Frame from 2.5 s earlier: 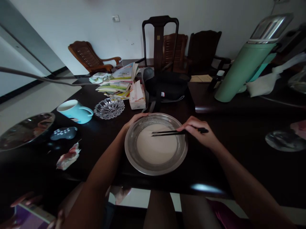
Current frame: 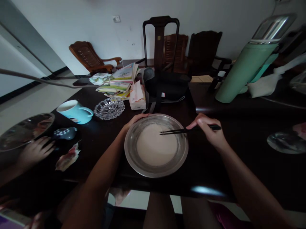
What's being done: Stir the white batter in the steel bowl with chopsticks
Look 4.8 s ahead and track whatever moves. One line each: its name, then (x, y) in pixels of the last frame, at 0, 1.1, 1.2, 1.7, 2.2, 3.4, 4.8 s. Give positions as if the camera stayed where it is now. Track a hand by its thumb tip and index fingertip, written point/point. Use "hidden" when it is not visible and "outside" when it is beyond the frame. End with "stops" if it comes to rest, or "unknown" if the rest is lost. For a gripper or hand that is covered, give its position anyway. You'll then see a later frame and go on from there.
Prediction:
pair of black chopsticks: (190, 130) (183, 133) (191, 132) (185, 132) (179, 135) (180, 135) (194, 131)
right hand: (195, 121)/(187, 129) (189, 126)/(182, 131) (197, 120)/(189, 131) (191, 124)/(184, 131) (185, 129)/(179, 134) (186, 129)/(180, 134) (201, 118)/(191, 129)

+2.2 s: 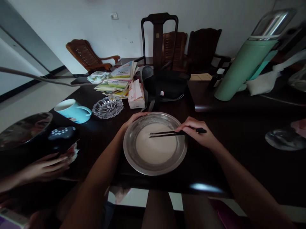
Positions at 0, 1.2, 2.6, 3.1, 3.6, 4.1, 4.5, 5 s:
pair of black chopsticks: (178, 133) (179, 133) (192, 129) (187, 129) (180, 131) (175, 135) (189, 135) (196, 130)
right hand: (184, 127)/(178, 132) (185, 127)/(179, 132) (200, 116)/(190, 127) (193, 120)/(185, 128) (185, 125)/(178, 129) (181, 129)/(176, 133) (194, 120)/(186, 132) (202, 114)/(193, 128)

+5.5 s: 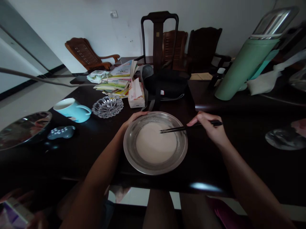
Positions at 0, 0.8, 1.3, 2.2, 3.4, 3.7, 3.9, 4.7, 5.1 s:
pair of black chopsticks: (191, 127) (193, 134) (197, 130) (175, 136) (177, 133) (192, 136) (174, 138) (187, 129) (177, 134)
right hand: (196, 116)/(189, 126) (200, 117)/(190, 127) (204, 114)/(194, 126) (181, 131)/(175, 134) (183, 129)/(177, 132) (197, 119)/(188, 133) (181, 132)/(175, 135) (192, 122)/(185, 128) (184, 130)/(183, 136)

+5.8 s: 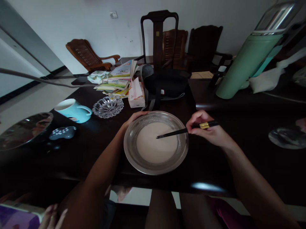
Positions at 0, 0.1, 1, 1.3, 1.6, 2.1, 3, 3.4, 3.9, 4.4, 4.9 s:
pair of black chopsticks: (187, 130) (195, 127) (178, 137) (194, 128) (176, 139) (187, 134) (178, 135) (186, 133) (187, 131) (185, 132) (179, 133)
right hand: (191, 129)/(195, 123) (198, 120)/(202, 116) (186, 131)/(186, 135) (204, 116)/(198, 126) (183, 134)/(182, 139) (198, 122)/(191, 134) (184, 131)/(180, 137) (195, 122)/(190, 134) (196, 120)/(191, 132) (192, 124)/(188, 135) (185, 129)/(182, 136)

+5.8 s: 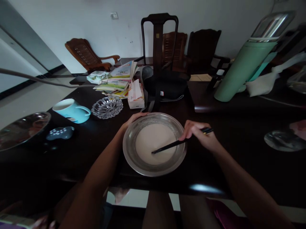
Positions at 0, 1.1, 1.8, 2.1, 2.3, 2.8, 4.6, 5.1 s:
pair of black chopsticks: (182, 141) (194, 136) (179, 142) (179, 136) (187, 131) (175, 138) (183, 137) (181, 137)
right hand: (190, 127)/(187, 139) (204, 118)/(197, 134) (185, 133)/(182, 143) (186, 129)/(182, 137) (197, 118)/(191, 130) (183, 133)/(179, 142) (193, 124)/(187, 136) (190, 125)/(184, 136)

